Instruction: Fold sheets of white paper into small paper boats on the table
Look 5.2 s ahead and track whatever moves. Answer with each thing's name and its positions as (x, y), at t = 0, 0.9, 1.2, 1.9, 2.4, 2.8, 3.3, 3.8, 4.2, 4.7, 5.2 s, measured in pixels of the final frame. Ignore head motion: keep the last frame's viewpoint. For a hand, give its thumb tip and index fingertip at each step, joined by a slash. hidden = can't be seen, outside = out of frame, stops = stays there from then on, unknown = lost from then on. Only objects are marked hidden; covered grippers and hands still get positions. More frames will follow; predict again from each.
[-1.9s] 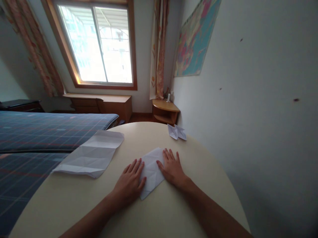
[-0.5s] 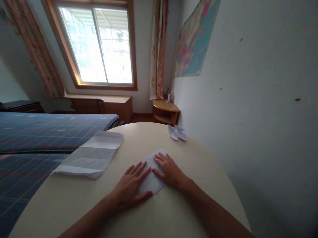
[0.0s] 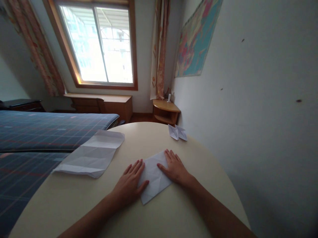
folded white paper sheet: (155, 175) (153, 171) (149, 163) (153, 157) (154, 157) (151, 169) (162, 187) (162, 185) (166, 191) (162, 191) (161, 191)
left hand: (148, 181)/(145, 164) (141, 170)/(135, 152) (133, 158)/(131, 157) (130, 157)/(130, 156) (128, 156)/(130, 156) (129, 166)/(137, 160) (146, 188)/(155, 175) (145, 191)/(156, 175) (146, 197)/(156, 191) (147, 194)/(155, 187) (147, 193)/(154, 185)
right hand: (158, 164)/(165, 151) (164, 151)/(164, 148) (164, 152)/(164, 146) (172, 147)/(174, 145) (172, 152)/(172, 147) (167, 173)/(163, 166) (153, 175)/(147, 164) (160, 163)/(160, 159) (160, 167)/(160, 160) (158, 167)/(158, 158) (159, 166)/(159, 167)

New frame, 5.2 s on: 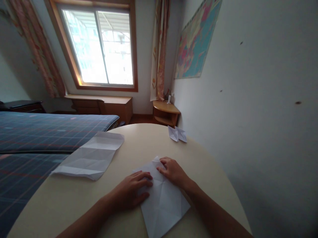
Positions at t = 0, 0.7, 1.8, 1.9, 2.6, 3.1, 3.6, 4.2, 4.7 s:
folded white paper sheet: (160, 194) (159, 191) (154, 181) (154, 181) (155, 188) (148, 174) (144, 167) stops
left hand: (145, 195)/(153, 188) (147, 199)/(155, 178) (146, 182)/(147, 165) (146, 183)/(147, 166) (148, 191)/(152, 171) (143, 176)/(141, 162) (139, 171)/(136, 160) (136, 171)/(140, 161) (141, 182)/(148, 170)
right hand: (158, 167)/(158, 168) (155, 170)/(150, 160) (144, 178)/(142, 165) (147, 175)/(145, 163) (151, 170)/(149, 160) (149, 178)/(152, 161) (147, 181)/(145, 165) (150, 198)/(150, 163) (151, 194)/(149, 164)

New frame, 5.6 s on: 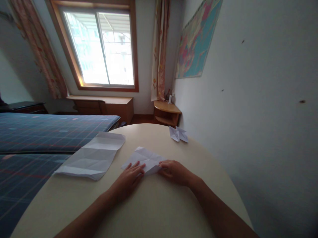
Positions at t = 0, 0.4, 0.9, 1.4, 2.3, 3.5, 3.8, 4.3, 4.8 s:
left hand: (142, 175)/(146, 175) (140, 175)/(146, 167) (143, 180)/(151, 171) (145, 183)/(150, 168) (145, 184)/(152, 171) (145, 185)/(156, 177) (147, 184)/(155, 175) (140, 185)/(153, 173) (145, 185)/(153, 173)
right hand: (160, 172)/(157, 173) (160, 166)/(157, 161) (162, 163)/(158, 158) (148, 184)/(151, 165) (158, 176)/(162, 163) (152, 177)/(151, 164) (157, 173)/(159, 159) (147, 182)/(154, 161) (165, 166)/(164, 154)

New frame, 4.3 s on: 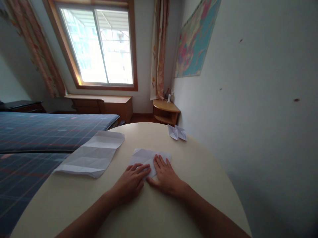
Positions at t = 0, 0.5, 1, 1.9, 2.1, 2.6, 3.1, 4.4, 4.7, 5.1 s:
left hand: (139, 182)/(152, 170) (144, 182)/(152, 170) (143, 197)/(153, 175) (142, 172)/(147, 176) (141, 169)/(145, 171) (138, 169)/(144, 164) (142, 173)/(148, 170) (138, 172)/(146, 167) (137, 169)/(142, 165) (141, 171)/(146, 166)
right hand: (146, 179)/(153, 159) (164, 163)/(162, 152) (156, 170)/(154, 158) (155, 181)/(157, 178) (155, 176)/(157, 177) (156, 174)/(151, 165) (151, 182)/(145, 170) (144, 184)/(144, 166) stops

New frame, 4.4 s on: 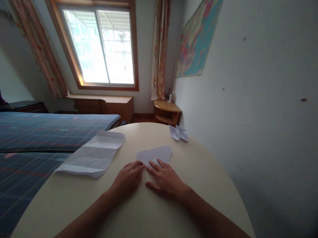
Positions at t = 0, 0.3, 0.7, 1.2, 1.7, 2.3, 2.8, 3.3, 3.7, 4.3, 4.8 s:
folded white paper sheet: (153, 159) (154, 159) (152, 158) (153, 159) (153, 164) (152, 167) (155, 176) (150, 189) (149, 187) (150, 183) (153, 171)
left hand: (139, 173)/(147, 167) (138, 169)/(143, 165) (142, 172)/(147, 166) (144, 173)/(147, 167) (144, 175)/(144, 165) (146, 174)/(145, 168) (143, 175)/(152, 172) (146, 182)/(154, 185) (150, 190)/(155, 184) (137, 181)/(147, 172) (134, 177)/(147, 174)
right hand: (145, 185)/(145, 166) (146, 186)/(146, 167) (146, 185)/(146, 165) (157, 194)/(156, 174) (152, 205)/(147, 189) (153, 186)/(148, 177) (163, 165)/(155, 164) (166, 172)/(158, 171) (163, 175)/(160, 174) (164, 167)/(161, 167) (167, 161)/(164, 160)

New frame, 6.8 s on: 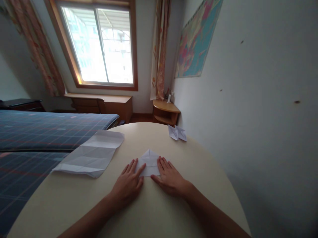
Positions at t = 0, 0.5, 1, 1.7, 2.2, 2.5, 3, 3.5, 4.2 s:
folded white paper sheet: (150, 165) (150, 165) (150, 165) (151, 166) (150, 167) (151, 170) (150, 178) (145, 170) (151, 167)
left hand: (142, 177)/(146, 164) (142, 178)/(144, 164) (141, 177)/(142, 164) (146, 178)/(147, 166) (143, 177)/(148, 167) (144, 180)/(150, 170) (145, 180)/(149, 176) (148, 182)/(149, 174) (141, 172)/(146, 171)
right hand: (150, 175)/(157, 160) (143, 181)/(144, 165) (155, 175)/(163, 161) (157, 169)/(159, 157) (158, 166)/(156, 158) (158, 166)/(156, 157) (158, 166)/(155, 157) (154, 171)/(153, 169) (156, 169)/(155, 170)

